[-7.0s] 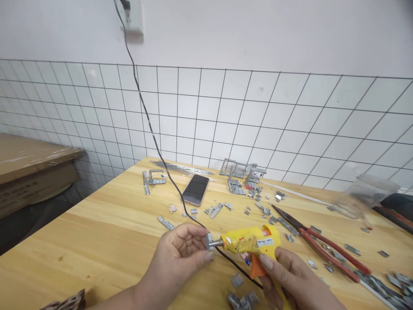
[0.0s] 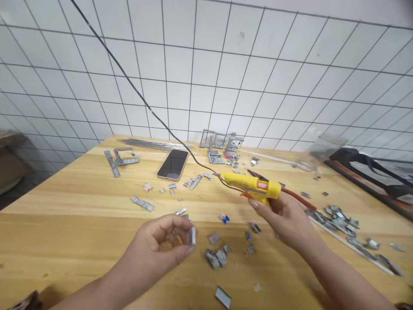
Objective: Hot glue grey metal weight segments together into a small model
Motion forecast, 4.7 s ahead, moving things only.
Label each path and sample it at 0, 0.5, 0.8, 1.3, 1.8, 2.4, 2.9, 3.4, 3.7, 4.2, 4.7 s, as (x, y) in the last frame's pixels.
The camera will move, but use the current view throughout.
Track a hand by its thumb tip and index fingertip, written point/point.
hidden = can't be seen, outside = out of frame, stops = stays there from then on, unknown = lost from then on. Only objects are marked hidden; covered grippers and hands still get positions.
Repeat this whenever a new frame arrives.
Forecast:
grey metal weight segment: (192, 236) (194, 254) (194, 256) (195, 256) (195, 259) (189, 257) stops
grey metal weight segment: (214, 239) (214, 239) (214, 239) (215, 242) (217, 234) (209, 248) (208, 243) (213, 225) (206, 234) (207, 231) (206, 246)
left hand: (192, 244)/(193, 232) (188, 257)/(196, 254) (186, 258)/(195, 256) (187, 258)/(192, 261) (183, 265)/(191, 265) (177, 263)/(183, 267) (175, 265)/(184, 268) (175, 266)/(183, 269) (175, 264)/(182, 268) stops

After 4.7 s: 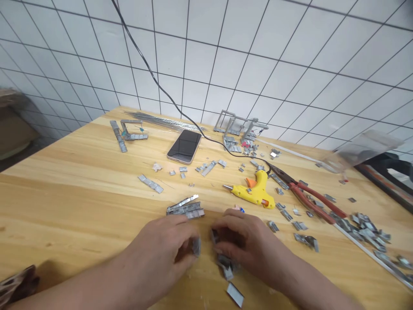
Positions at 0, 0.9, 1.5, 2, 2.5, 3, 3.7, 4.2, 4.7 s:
grey metal weight segment: (196, 246) (198, 246) (197, 246) (197, 247) (197, 247) (198, 246) (200, 249) (201, 255) (201, 255)
grey metal weight segment: (214, 235) (206, 247) (205, 247) (204, 247) (205, 247) (205, 245) (208, 250) (211, 255) (211, 255)
left hand: (184, 249)/(191, 255) (184, 251)/(189, 256) (188, 249)/(191, 259) (185, 250)/(189, 261) (185, 253)/(190, 256) (187, 250)/(190, 260) (186, 248)/(190, 255) (192, 261)/(202, 243) (193, 253)/(201, 248)
right hand: (221, 241)/(212, 236) (211, 253)/(206, 255) (209, 252)/(204, 258) (209, 252)/(199, 250) (215, 251)/(210, 252) (208, 248)/(205, 253) (212, 253)/(211, 262) (233, 240)/(229, 249) (236, 252)/(232, 261)

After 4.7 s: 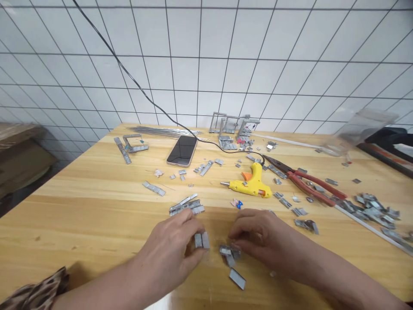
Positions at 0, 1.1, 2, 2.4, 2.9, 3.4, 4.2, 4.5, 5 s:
small grey metal weight segment: (235, 250) (230, 229) (222, 238) (214, 238) (220, 239) (228, 241) (226, 240) (227, 237) (231, 226)
left hand: (196, 245)/(203, 240) (205, 241)/(212, 236) (220, 245)/(222, 244) (213, 240)/(213, 247) unknown
right hand: (235, 241)/(232, 249) (226, 225)/(238, 244) (219, 234)/(224, 260) (223, 242)/(225, 240) (226, 255)/(231, 251) (235, 237)/(237, 245) (240, 242)/(237, 252) (239, 238)/(239, 247) (239, 218)/(234, 230)

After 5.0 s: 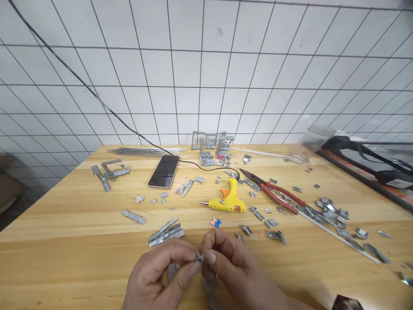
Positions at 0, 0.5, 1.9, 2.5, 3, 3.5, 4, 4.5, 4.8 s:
small grey metal weight segment: (201, 257) (199, 258) (181, 239) (182, 241) stops
right hand: (206, 250)/(206, 259) (203, 254)/(201, 257) (221, 203)/(217, 206) (222, 199)/(221, 204) (229, 189)/(226, 193) (227, 155)/(228, 153) (231, 153)/(232, 151) (232, 155)/(233, 152) (235, 156)/(236, 154)

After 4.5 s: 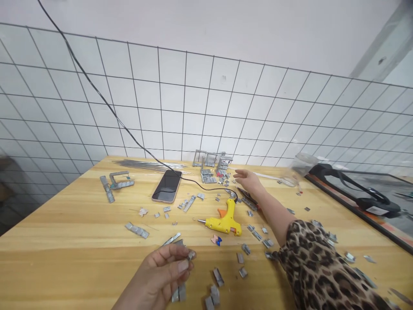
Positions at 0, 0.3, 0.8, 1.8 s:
small grey metal weight segment: (192, 255) (191, 255) (191, 253) (186, 248)
right hand: (233, 174)/(233, 171) (235, 175)/(236, 173) (237, 180)/(238, 175) (232, 220)/(215, 217)

